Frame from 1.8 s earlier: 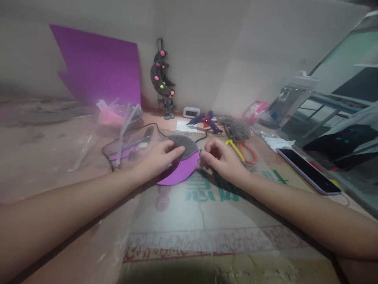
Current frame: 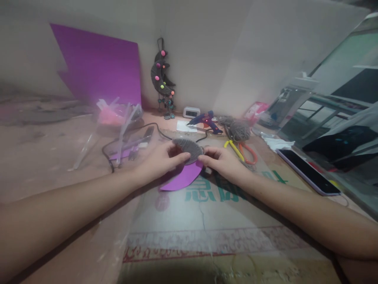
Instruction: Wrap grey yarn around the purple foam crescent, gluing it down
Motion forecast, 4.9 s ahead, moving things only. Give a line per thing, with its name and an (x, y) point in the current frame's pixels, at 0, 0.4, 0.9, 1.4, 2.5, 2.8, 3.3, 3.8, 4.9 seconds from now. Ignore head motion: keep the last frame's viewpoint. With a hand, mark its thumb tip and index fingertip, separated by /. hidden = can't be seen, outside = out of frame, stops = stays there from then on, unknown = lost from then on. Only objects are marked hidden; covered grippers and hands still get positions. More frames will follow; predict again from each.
left hand: (190, 153)/(186, 155) (192, 158)/(186, 165) (190, 157)/(184, 166) (192, 162)/(186, 168) (185, 145)/(182, 162) (183, 145)/(182, 158) (182, 143)/(179, 148) (173, 140)/(172, 148) (186, 151)/(181, 156)
right hand: (197, 159)/(198, 163) (197, 159)/(201, 163) (197, 159)/(197, 161) (200, 154)/(203, 163) (201, 156)/(194, 142) (202, 156)/(194, 142) (202, 155)/(197, 141) (203, 154)/(197, 140) (201, 151)/(203, 154)

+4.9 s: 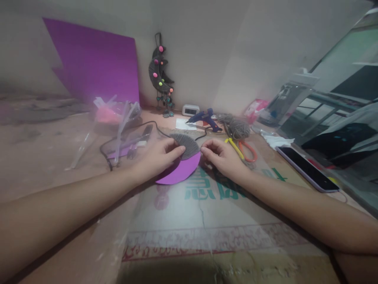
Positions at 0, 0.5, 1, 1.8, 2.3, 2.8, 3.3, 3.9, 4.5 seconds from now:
left hand: (185, 149)/(180, 155) (183, 145)/(178, 153) (188, 152)/(184, 161) (187, 149)/(184, 159) (185, 147)/(181, 155) (185, 146)/(180, 156) (184, 144)/(179, 153) stops
right hand: (200, 149)/(202, 152) (198, 153)/(198, 158) (199, 153)/(202, 159) (201, 147)/(205, 154) (202, 151)/(199, 141) (202, 149)/(199, 142) (199, 151)/(199, 154) (199, 171)/(200, 169) (216, 133)/(218, 120)

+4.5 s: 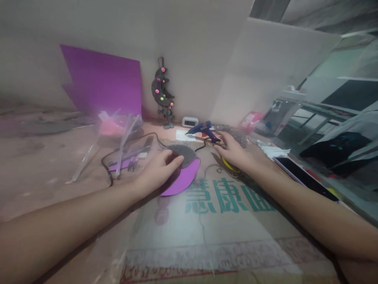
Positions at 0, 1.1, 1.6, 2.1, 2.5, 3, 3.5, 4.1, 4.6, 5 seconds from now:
blue hot glue gun: (204, 128) (235, 142) (232, 163) (230, 164) (229, 164) (228, 164) (228, 164) (229, 164) stops
right hand: (215, 145)/(216, 132) (226, 153)/(227, 152) (226, 168)/(229, 169) (222, 168)/(227, 170) (222, 168)/(227, 169) (222, 168)/(227, 170) (221, 168)/(227, 170) (221, 168)/(228, 171) (221, 167)/(228, 169) (224, 166)/(229, 170)

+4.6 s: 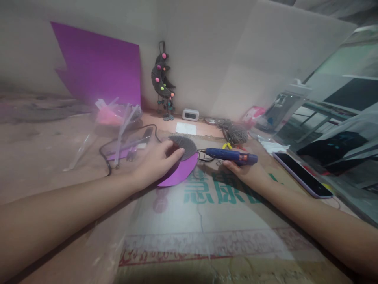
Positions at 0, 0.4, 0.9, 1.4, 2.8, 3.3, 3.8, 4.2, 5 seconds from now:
blue hot glue gun: (230, 155) (232, 155) (229, 156) (228, 150) (202, 122) stops
right hand: (221, 159)/(228, 162) (224, 158)/(229, 162) (222, 160)/(227, 163) (223, 155)/(225, 159) (213, 133)/(214, 122) (201, 159)/(196, 141) (201, 154)/(203, 157) (203, 152)/(204, 156) (209, 149)/(211, 157)

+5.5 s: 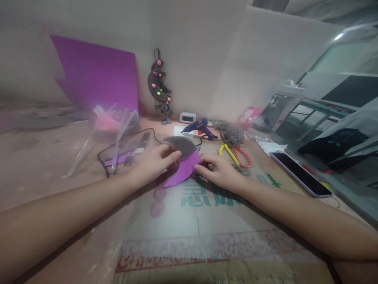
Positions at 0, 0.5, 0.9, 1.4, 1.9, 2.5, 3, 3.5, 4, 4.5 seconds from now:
purple foam crescent partly wrapped in grey yarn: (188, 157) (189, 155) (190, 154) (190, 149) (192, 153) (188, 148) (189, 149) (188, 148) (189, 150) (190, 152)
left hand: (181, 152)/(177, 159) (182, 154)/(179, 167) (179, 151)/(173, 161) (180, 151)/(174, 158) (180, 151)/(176, 160) (180, 148)/(175, 155) (181, 149)/(175, 156) (180, 148)/(174, 155) (181, 148)/(176, 155) (181, 149)/(178, 155)
right hand: (195, 167)/(196, 171) (204, 163)/(205, 167) (199, 162)/(201, 161) (203, 152)/(203, 156) (204, 149)/(205, 154) (209, 153)/(203, 152) (211, 156)/(203, 155) (206, 155)/(200, 155) (207, 150)/(204, 150) (212, 138)/(211, 126)

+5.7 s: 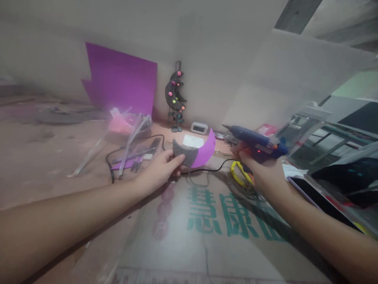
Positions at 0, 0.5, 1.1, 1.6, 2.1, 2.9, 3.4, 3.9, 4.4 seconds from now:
blue hot glue gun: (255, 143) (230, 179) (224, 179) (222, 180) (221, 181) (223, 180) (223, 179) (226, 177) (227, 176)
right hand: (240, 153)/(239, 150) (221, 185)/(221, 183) (219, 184)/(222, 183) (217, 185)/(220, 183) (216, 186)/(220, 185) (217, 185)/(221, 184) (217, 183)/(222, 183) (220, 182)/(223, 183) (220, 181)/(225, 183)

